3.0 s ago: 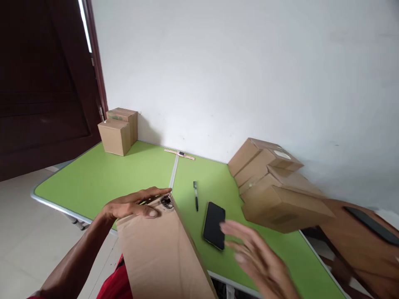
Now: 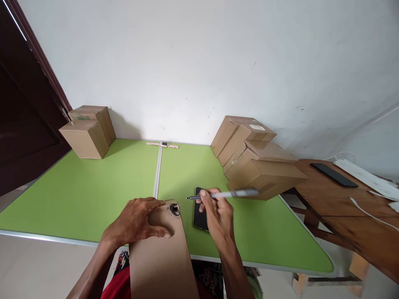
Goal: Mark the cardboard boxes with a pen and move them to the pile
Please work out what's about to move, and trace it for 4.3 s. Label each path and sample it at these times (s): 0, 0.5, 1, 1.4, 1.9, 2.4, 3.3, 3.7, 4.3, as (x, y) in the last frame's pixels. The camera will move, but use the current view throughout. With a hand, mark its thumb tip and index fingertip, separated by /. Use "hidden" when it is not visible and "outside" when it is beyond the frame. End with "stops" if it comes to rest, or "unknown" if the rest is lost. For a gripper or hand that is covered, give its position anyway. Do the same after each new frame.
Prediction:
plain cardboard box with a damaged corner: (162, 253) (158, 243) (158, 251) (158, 247) (160, 255) (148, 260) (160, 249) (160, 241) (164, 250)
black and clear pen: (223, 194) (180, 181) (175, 186) stops
black smartphone: (201, 209) (201, 209) (204, 207) (205, 206) (209, 229) (182, 235) (198, 187) (194, 190) (194, 191)
left hand: (168, 232)/(171, 204) (164, 230)/(168, 203) (163, 229)/(166, 203) (163, 227)/(164, 203) (167, 227)/(169, 208) (164, 224)/(164, 219) (165, 229)/(165, 203) (165, 225)/(166, 202) (159, 221)/(159, 197)
right hand: (198, 190)/(195, 199) (176, 190)/(181, 188) (194, 219)/(210, 216) (201, 214)/(202, 212) (231, 225)/(192, 220) (197, 226)/(168, 223) (205, 180)/(201, 187) (200, 185)/(203, 196) (195, 198)/(193, 194)

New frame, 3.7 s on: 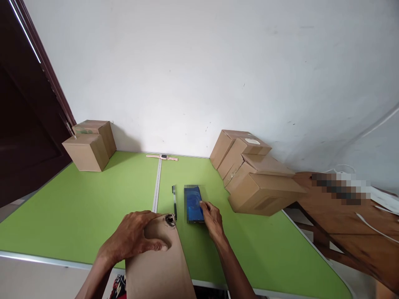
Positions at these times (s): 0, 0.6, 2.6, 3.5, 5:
plain cardboard box with a damaged corner: (158, 262) (162, 272) hidden hidden (287, 218)
plain taped cardboard box with a damaged corner: (86, 153) (86, 153) (86, 153) (103, 189) (164, 254)
left hand: (163, 243)/(165, 217) (157, 238)/(158, 212) (117, 169)/(113, 167) (71, 205)/(92, 197) outside/(140, 250)
right hand: (200, 199)/(203, 210) (194, 213)/(192, 208) (146, 222)/(144, 224) (122, 202)/(125, 194) unknown

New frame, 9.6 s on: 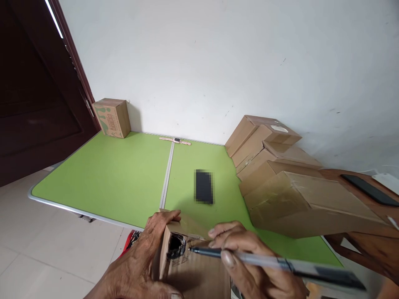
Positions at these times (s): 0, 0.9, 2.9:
plain taped cardboard box with a damaged corner: (193, 266) (188, 242) (191, 256)
black smartphone: (204, 186) (204, 181) (271, 230)
left hand: outside/(176, 214) (172, 245)/(177, 211) (168, 277)/(170, 214)

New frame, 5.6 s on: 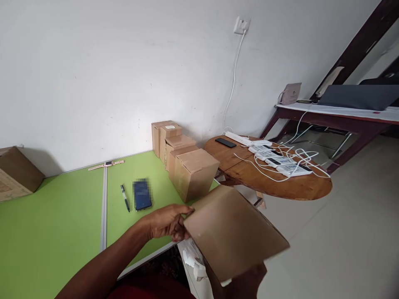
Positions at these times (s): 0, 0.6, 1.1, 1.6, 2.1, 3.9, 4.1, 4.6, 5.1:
plain taped cardboard box with a damaged corner: (234, 233) (220, 190) hidden hidden hidden hidden hidden hidden hidden
cardboard box with green coconut print: (17, 173) (17, 173) (17, 173) (17, 173) (11, 179) (33, 251) (14, 272) (13, 268) outside
left hand: (196, 207)/(190, 228) (154, 211)/(164, 219) (28, 215)/(25, 215) (10, 198)/outside (23, 206)/(12, 205) outside outside outside (16, 260)/(39, 232)

